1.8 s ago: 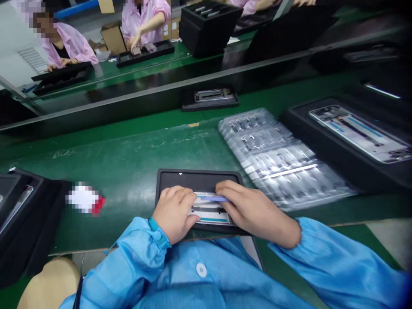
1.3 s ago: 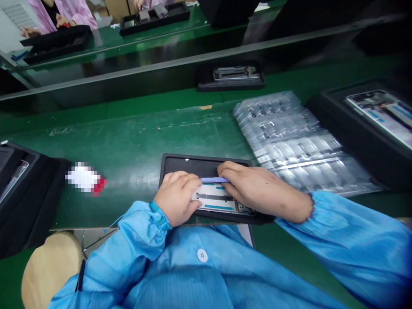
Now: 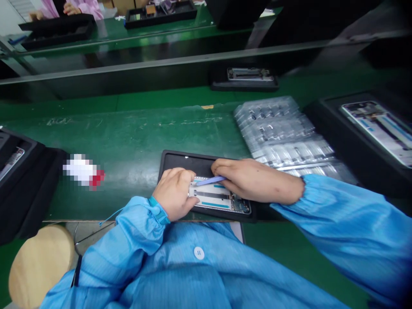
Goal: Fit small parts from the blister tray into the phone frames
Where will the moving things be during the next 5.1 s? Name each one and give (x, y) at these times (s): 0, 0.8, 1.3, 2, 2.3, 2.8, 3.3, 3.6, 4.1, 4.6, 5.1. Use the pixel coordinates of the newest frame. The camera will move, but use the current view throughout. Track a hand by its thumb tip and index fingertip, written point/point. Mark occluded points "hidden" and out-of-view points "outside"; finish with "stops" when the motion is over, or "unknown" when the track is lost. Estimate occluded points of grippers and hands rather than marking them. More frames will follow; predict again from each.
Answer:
purple plastic spudger: (210, 181) (219, 170) (235, 176) (265, 186) (264, 184) (256, 189) (257, 186) (258, 186) (246, 191) (258, 186) (254, 183)

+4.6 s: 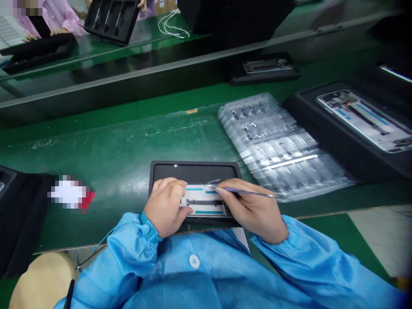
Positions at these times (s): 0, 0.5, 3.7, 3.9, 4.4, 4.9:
purple plastic spudger: (245, 192) (240, 189) (248, 111) (251, 109) (303, 72) (212, 196)
black tray with phone frame: (196, 195) (195, 194) (354, 119) stops
black tray with phone frame: (5, 187) (5, 187) hidden (214, 192) (215, 200) (209, 198)
right hand: (220, 188)/(218, 190) (219, 187)/(216, 188) (247, 116)/(255, 114) (248, 114)/(255, 113) (271, 96)/(269, 106) (200, 219)/(206, 214)

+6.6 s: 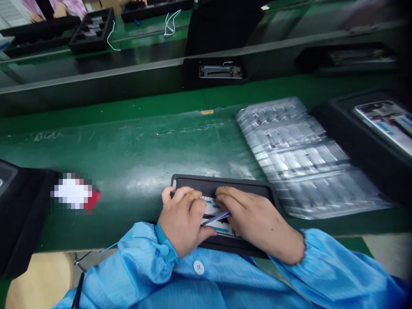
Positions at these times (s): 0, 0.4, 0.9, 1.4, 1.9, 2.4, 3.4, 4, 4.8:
purple plastic spudger: (218, 218) (220, 210) (217, 221) (341, 224) (271, 208) (263, 211) (259, 206) (262, 209) (248, 280)
left hand: (217, 231)/(208, 205) (216, 231)/(206, 205) (205, 222)/(199, 200) (178, 214)/(180, 194) (187, 228)/(187, 196) (187, 227)/(187, 198) (188, 227)/(187, 200) (187, 227)/(187, 200) (180, 229)/(171, 201)
right hand: (233, 205)/(217, 201) (230, 206)/(218, 202) (231, 211)/(216, 201) (283, 202)/(264, 190) (244, 202)/(240, 202) (234, 204)/(233, 207) (231, 202)/(230, 205) (233, 204)/(232, 204) (250, 257)/(232, 239)

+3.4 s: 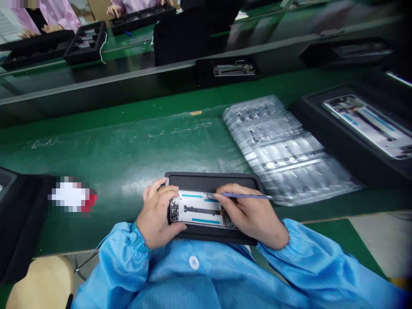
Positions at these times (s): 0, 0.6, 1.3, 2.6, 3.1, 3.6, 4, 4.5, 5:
purple plastic spudger: (243, 196) (245, 198) (237, 264) (342, 16) (235, 100) (229, 104) (237, 92) (261, 145) (233, 219)
black tray with phone frame: (211, 209) (211, 208) (216, 205) (354, 110) (366, 125) stops
black tray with phone frame: (5, 189) (5, 189) (5, 189) hidden (211, 195) (216, 205) (216, 206) (215, 208) (211, 199)
small thin cable part: hidden hidden hidden hidden hidden hidden hidden (226, 172) (204, 212)
left hand: (182, 222)/(179, 195) (182, 222)/(179, 195) (174, 223)/(164, 196) unknown
right hand: (219, 194)/(219, 197) (221, 195)/(220, 196) (239, 244)/(222, 229) (327, 30)/(311, 40) (239, 108)/(242, 104) (231, 112)/(234, 106) (240, 102)/(241, 99) (241, 166)/(241, 162) (216, 235)/(210, 220)

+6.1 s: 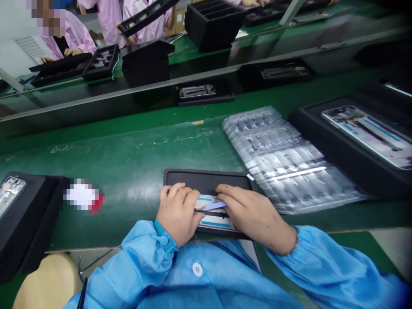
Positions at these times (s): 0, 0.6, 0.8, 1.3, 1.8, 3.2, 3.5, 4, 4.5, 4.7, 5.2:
purple plastic spudger: (212, 206) (214, 206) (215, 209) (215, 211) (298, 195) (257, 207) (256, 207) (255, 204) (248, 205) (252, 205) (251, 207)
left hand: (201, 211)/(199, 192) (201, 213)/(202, 194) (201, 213)/(202, 194) (201, 213)/(201, 194) (192, 208)/(192, 194) (188, 209)/(188, 199) (188, 209)/(188, 198) unknown
right hand: (229, 201)/(217, 196) (226, 201)/(216, 197) (228, 202)/(217, 197) (227, 206)/(218, 199) (260, 194)/(246, 187) (231, 201)/(228, 203) (230, 200)/(227, 203) (229, 199)/(227, 202) (225, 201)/(222, 201) stops

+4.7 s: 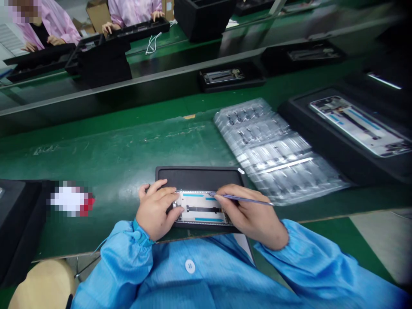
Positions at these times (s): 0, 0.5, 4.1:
purple plastic spudger: (242, 199) (242, 201) (263, 90)
black tray with phone frame: (202, 201) (201, 201) (373, 105)
right hand: (219, 196)/(216, 197) (217, 197)/(216, 198) (264, 98)/(267, 97)

